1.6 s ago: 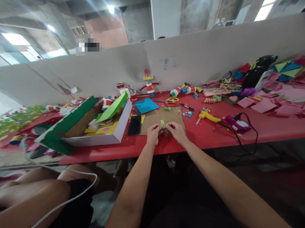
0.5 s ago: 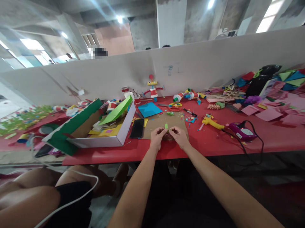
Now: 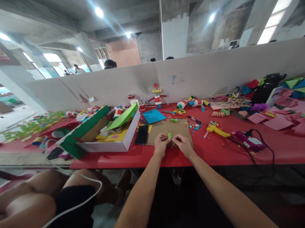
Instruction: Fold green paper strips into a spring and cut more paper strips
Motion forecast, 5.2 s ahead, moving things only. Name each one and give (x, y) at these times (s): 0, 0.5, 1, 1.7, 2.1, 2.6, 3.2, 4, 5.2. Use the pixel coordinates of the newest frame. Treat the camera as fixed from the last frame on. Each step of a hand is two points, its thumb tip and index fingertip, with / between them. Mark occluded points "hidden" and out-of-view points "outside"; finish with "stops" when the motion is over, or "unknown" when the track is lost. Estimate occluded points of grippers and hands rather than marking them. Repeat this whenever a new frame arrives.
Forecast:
left hand: (172, 138)/(167, 137) (173, 139)/(173, 138) (172, 136)/(171, 135) (171, 137)/(169, 137) (172, 137)/(169, 136) (171, 136)/(170, 138) (173, 138)/(171, 136) stops
right hand: (172, 138)/(173, 141) (174, 137)/(174, 137) (176, 135)/(176, 132) (174, 137)/(171, 136) (173, 139)/(172, 137) (174, 137)/(173, 137) (174, 136)/(174, 136) (175, 137)/(172, 135) (174, 137)/(172, 134)

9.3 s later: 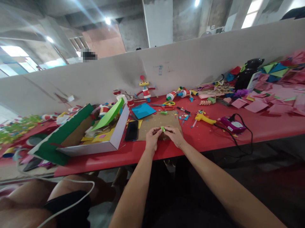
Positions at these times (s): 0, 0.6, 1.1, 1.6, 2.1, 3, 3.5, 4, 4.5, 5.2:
green folded paper spring: (163, 129) (162, 128) (162, 129) (160, 129) (160, 132) (160, 132) (160, 131) (161, 130) (161, 130) (158, 125)

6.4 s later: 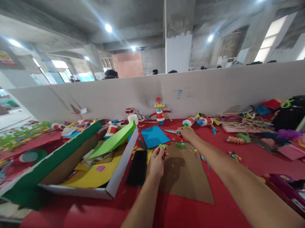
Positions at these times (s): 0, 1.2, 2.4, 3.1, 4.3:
green folded paper spring: (163, 147) (163, 149) (163, 149) (168, 149) (173, 154)
yellow and red handled scissors: (177, 132) (190, 169) (186, 140) (180, 133) (182, 133)
yellow hot glue gun: (235, 156) (235, 156) (235, 156) (235, 156) (219, 161)
left hand: (164, 147)/(165, 147) (165, 149)/(165, 148) (164, 148)/(164, 149) (167, 151)/(168, 150) (173, 156)/(173, 152)
right hand: (182, 132)/(179, 129) (192, 177)/(189, 161) (188, 146)/(189, 140) (179, 136)/(177, 134) (216, 171)/(216, 177)

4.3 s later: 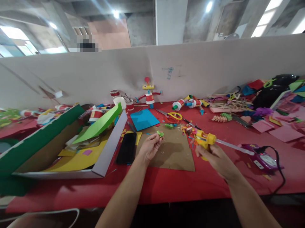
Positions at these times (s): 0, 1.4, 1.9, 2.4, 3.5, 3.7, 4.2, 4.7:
green folded paper spring: (161, 134) (161, 134) (161, 134) (161, 136) (166, 152) (168, 153) (167, 157) (166, 158)
yellow hot glue gun: (201, 137) (179, 148) (190, 144) (219, 141) (233, 155) stops
left hand: (160, 137)/(160, 133) (162, 137)/(162, 133) (161, 136)/(162, 133) (163, 137)/(161, 140) (168, 156)/(165, 151) (170, 157)/(168, 151) (168, 162)/(167, 155) (168, 161)/(168, 158)
right hand: (198, 146)/(197, 151) (179, 155)/(178, 156) (189, 151)/(188, 148) (219, 145)/(223, 142) (168, 158)/(167, 151) (171, 158)/(169, 152) (169, 162)/(169, 156) (169, 162)/(169, 157)

